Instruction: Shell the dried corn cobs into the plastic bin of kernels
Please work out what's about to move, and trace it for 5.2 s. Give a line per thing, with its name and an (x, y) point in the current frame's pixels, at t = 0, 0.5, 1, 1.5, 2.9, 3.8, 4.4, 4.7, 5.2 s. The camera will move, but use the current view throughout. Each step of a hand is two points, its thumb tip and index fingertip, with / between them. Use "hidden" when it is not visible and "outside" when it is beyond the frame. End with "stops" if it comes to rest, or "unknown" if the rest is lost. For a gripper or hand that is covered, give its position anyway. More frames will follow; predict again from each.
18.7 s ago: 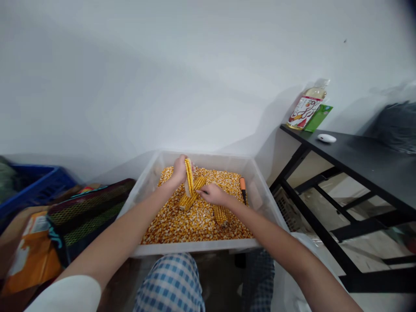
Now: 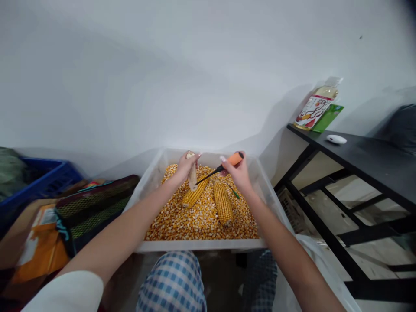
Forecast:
orange-handled screwdriver: (220, 168) (215, 172) (218, 169) (214, 170) (206, 175) (209, 171) (211, 169) (204, 172) (208, 171)
right hand: (226, 159)/(234, 157) (211, 168)/(221, 164) (218, 160)/(224, 161) (213, 165)/(218, 162) (204, 172)/(211, 168) unknown

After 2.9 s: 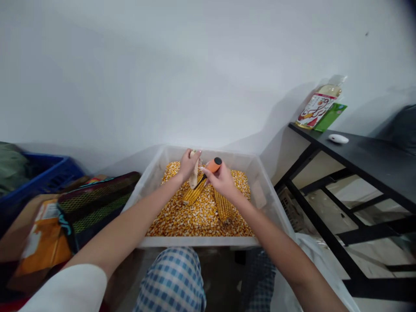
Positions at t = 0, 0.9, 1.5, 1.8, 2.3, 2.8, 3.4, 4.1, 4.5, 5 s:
orange-handled screwdriver: (207, 172) (210, 169) (212, 166) (205, 169) (209, 169) (209, 169) (210, 171) (204, 175) (210, 170) (214, 167)

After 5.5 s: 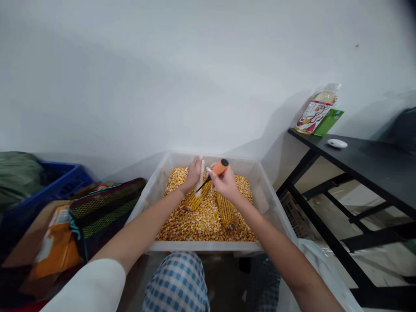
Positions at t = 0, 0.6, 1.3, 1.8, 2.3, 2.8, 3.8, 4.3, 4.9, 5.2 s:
orange-handled screwdriver: (212, 175) (216, 173) (206, 182) (219, 171) (209, 177) (208, 179) (213, 175) (215, 173) (211, 175) (207, 178)
right hand: (208, 173)/(212, 169) (210, 173)/(213, 169) (204, 179)/(209, 175) (216, 168)/(220, 166) (207, 174)/(212, 171) (206, 175)/(211, 171) unknown

